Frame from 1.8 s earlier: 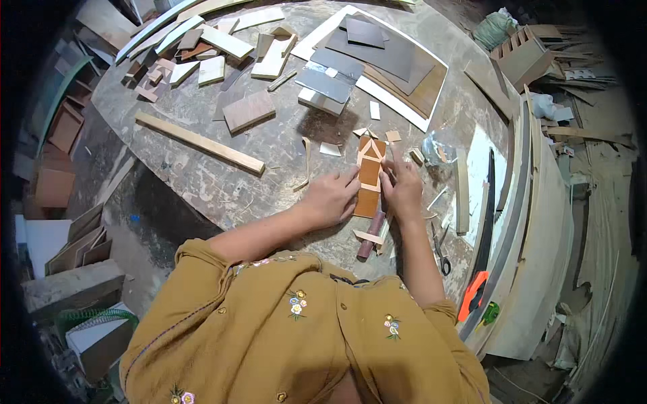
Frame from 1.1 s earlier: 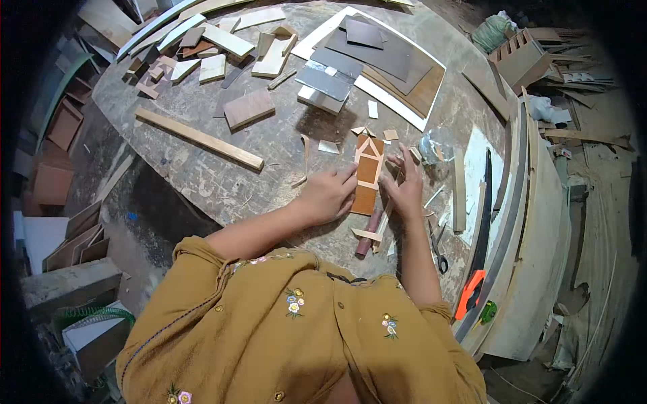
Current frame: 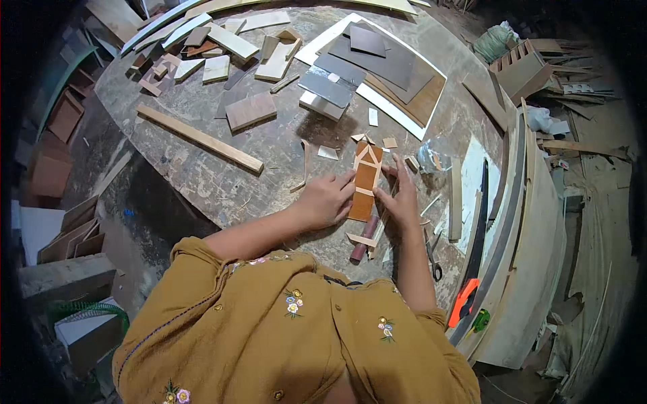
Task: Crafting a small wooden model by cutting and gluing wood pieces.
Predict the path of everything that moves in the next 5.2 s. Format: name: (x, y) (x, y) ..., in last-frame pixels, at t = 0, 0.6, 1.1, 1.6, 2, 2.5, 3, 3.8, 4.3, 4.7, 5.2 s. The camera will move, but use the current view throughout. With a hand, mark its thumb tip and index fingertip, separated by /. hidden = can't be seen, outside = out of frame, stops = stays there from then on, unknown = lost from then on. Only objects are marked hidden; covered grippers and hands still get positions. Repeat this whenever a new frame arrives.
pale pointed veneer scraps: (362, 138) (362, 138) (362, 138) (362, 138) (362, 138) (362, 138) (362, 138) (362, 138) (362, 138) (361, 138) (383, 129)
left hand: (348, 202)/(352, 186) (348, 202)/(354, 183) (349, 203)/(352, 184) (348, 187)/(354, 167) (350, 182)/(353, 167) (353, 172)/(350, 168) (353, 172)/(351, 165) (342, 185)/(345, 173) (334, 197)/(338, 185) (307, 186)/(307, 179) (304, 185)/(305, 177)
right hand: (376, 191)/(397, 155) (380, 184)/(399, 154) (383, 185)/(397, 159) (379, 181)/(391, 154) (380, 177)/(398, 152) (384, 174)/(398, 153) (377, 180)/(399, 153) (393, 149)/(396, 146) (412, 177)/(408, 170) (360, 142)/(363, 135) (381, 130)/(381, 129)

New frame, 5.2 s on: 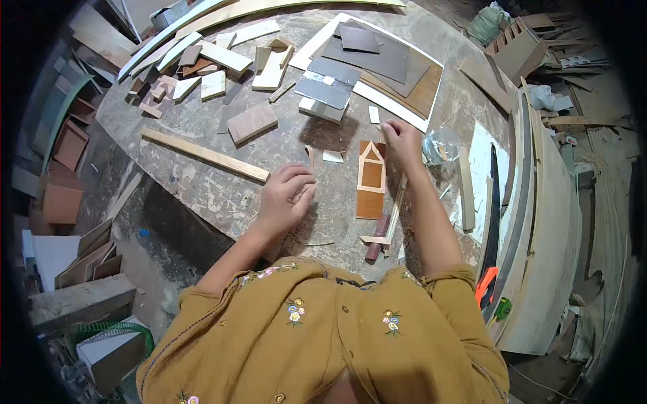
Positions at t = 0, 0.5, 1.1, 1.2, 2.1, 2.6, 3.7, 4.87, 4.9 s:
pale pointed veneer scraps: (384, 126) (369, 216) (373, 249) (372, 254) (349, 271) (321, 265) (330, 238) (333, 226) (333, 223)
left hand: (311, 190)/(311, 182) (370, 218)/(371, 216) (365, 243)/(368, 241) (367, 252)/(369, 247) (341, 264)/(350, 271) (318, 251)/(327, 255) (333, 240)/(336, 237) (328, 224)/(332, 224) (326, 222)/(330, 222)
right hand: (383, 126)/(383, 126) (376, 208)/(372, 205) (375, 240)/(376, 223) (373, 241)/(378, 226) (357, 269)/(371, 251) (334, 260)/(337, 253) (342, 243)/(345, 239) (344, 231)/(350, 224) (345, 231)/(351, 222)

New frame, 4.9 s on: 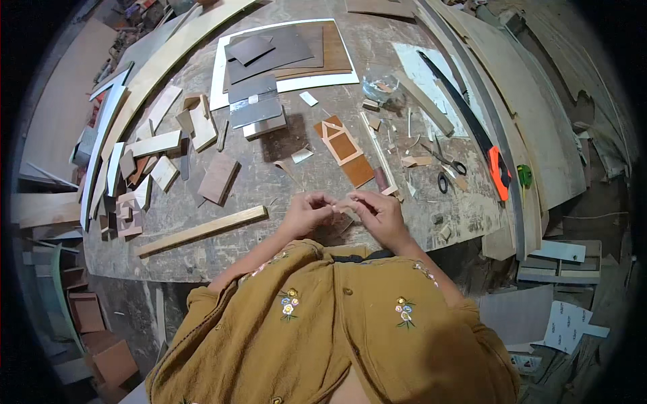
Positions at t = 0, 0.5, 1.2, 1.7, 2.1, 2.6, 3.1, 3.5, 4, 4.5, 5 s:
pale pointed veneer scraps: (341, 207) (305, 182) (299, 180) (294, 178) stops
small pinkish veneer offcut: (408, 162) (407, 162) (405, 157) (367, 180) (362, 188) (334, 179) (319, 171) (322, 173) (313, 173) (282, 165) (263, 170)
left hand: (335, 210)/(338, 208) (303, 186)/(304, 183) (308, 177)/(308, 165) (355, 181)/(356, 187) (357, 192)/(357, 187) (335, 183)/(332, 182) (314, 172)/(313, 171) (318, 173)/(320, 170) (314, 173)/(313, 173) (282, 165)/(283, 166) (263, 169)/(267, 163)
right hand: (354, 205)/(354, 196) (419, 166)/(415, 157) (405, 158)/(399, 152) (378, 182)/(371, 156) (368, 191)/(364, 162) (463, 159)/(463, 155) (442, 178)/(453, 170) (436, 185)/(448, 170) (447, 185)/(448, 169) (452, 179)/(455, 170) (460, 168)/(457, 169)

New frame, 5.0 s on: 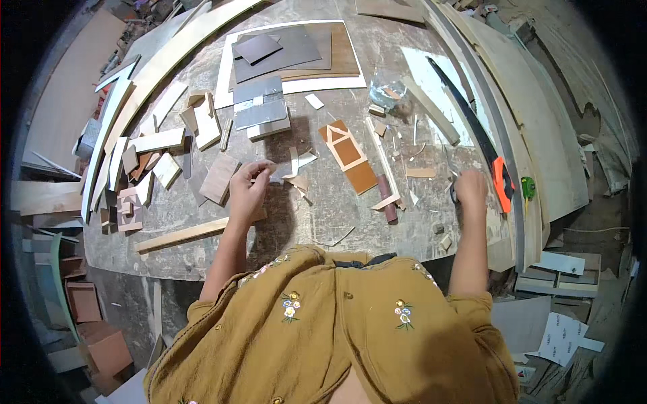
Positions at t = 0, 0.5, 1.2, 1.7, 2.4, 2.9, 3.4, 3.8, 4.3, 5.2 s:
black-handled scissors: (454, 183) (457, 184) (457, 184) (457, 184) (454, 181) (397, 212) (379, 210) (387, 215) (443, 234) (438, 236)
square tan veneer piece: (380, 128) (383, 128) (370, 165) (367, 178) (358, 169) (357, 175) (358, 185) (373, 191) (464, 213) (442, 210)
left hand: (267, 172)/(270, 165) (261, 184)/(265, 174) (360, 174)/(361, 166) (358, 176)/(360, 180) (356, 173)/(356, 172) (361, 175)/(366, 174) (366, 184)/(372, 189) (376, 194)/(380, 198) (452, 213)/(449, 220) (434, 209)/(428, 212)
right hand: (464, 178)/(461, 178) (390, 131)/(380, 123) (373, 171)/(372, 168) (418, 180)/(418, 178) (459, 193)/(461, 183) (385, 227)/(391, 198) (358, 236)/(378, 203) (373, 223)/(386, 213) (408, 235)/(437, 214) (413, 257)/(436, 232)

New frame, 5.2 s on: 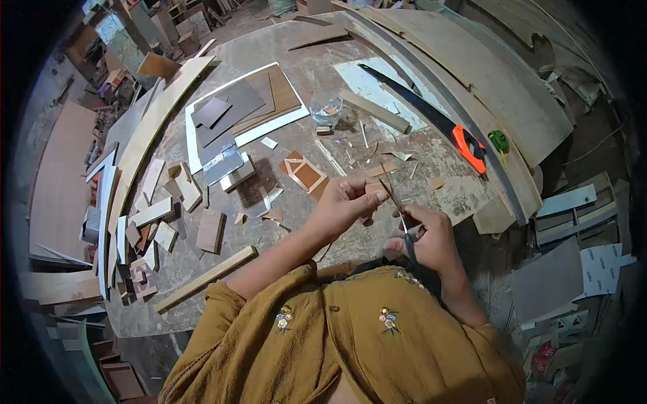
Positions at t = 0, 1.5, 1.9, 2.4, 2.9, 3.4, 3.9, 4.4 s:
black-handled scissors: (402, 218) (422, 221) (452, 189) (434, 179) (428, 176) (414, 178) (385, 216) (379, 210)
square tan veneer piece: (376, 190) (406, 201) (405, 192) (394, 193) (383, 190) (382, 198) (359, 181) (361, 184)
left hand: (384, 194)/(382, 200) (412, 209)/(406, 215) (397, 191)/(404, 197) (394, 202)/(390, 199) (379, 194)/(380, 197) (373, 201)/(382, 188) (357, 183)/(354, 184) (358, 186)/(356, 184)
right hand: (385, 246)/(401, 216) (404, 247)/(427, 235) (418, 207)/(428, 184) (404, 196)/(412, 172) (402, 196)/(404, 174) (395, 203)/(394, 186) (368, 238)/(378, 216) (367, 238)/(379, 205)

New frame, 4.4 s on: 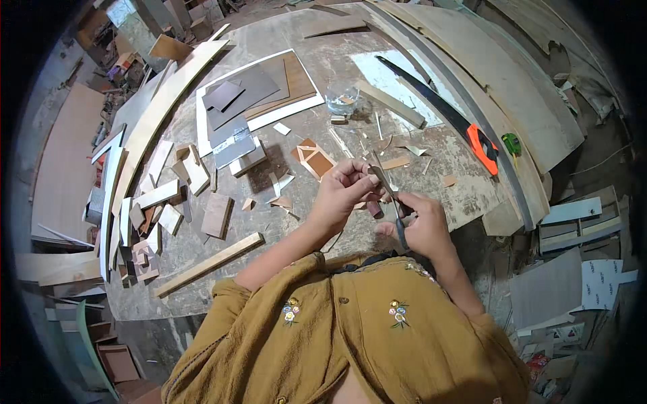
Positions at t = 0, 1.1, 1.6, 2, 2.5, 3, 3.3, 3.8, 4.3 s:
black-handled scissors: (394, 203) (398, 212) (417, 211) (420, 214) (430, 216) (458, 183) (451, 178) (404, 205) (394, 205)
square tan veneer piece: (376, 176) (382, 192) (408, 196) (411, 198) (428, 201) (424, 197) (413, 184) (378, 172) (376, 175)
left hand: (374, 177)/(371, 175) (383, 198)/(381, 201) (408, 202)/(408, 205) (414, 205)/(409, 207) (435, 212)/(430, 212) (420, 197)/(424, 202) (392, 202)/(405, 190) (373, 169)/(377, 175) (374, 175)/(377, 175)
right hand: (379, 231)/(392, 198) (382, 240)/(402, 215) (397, 240)/(420, 215) (402, 239)/(427, 227) (405, 232)/(425, 218) (432, 203)/(435, 188) (420, 193)/(430, 180) (385, 228)/(393, 208) (371, 233)/(388, 205)

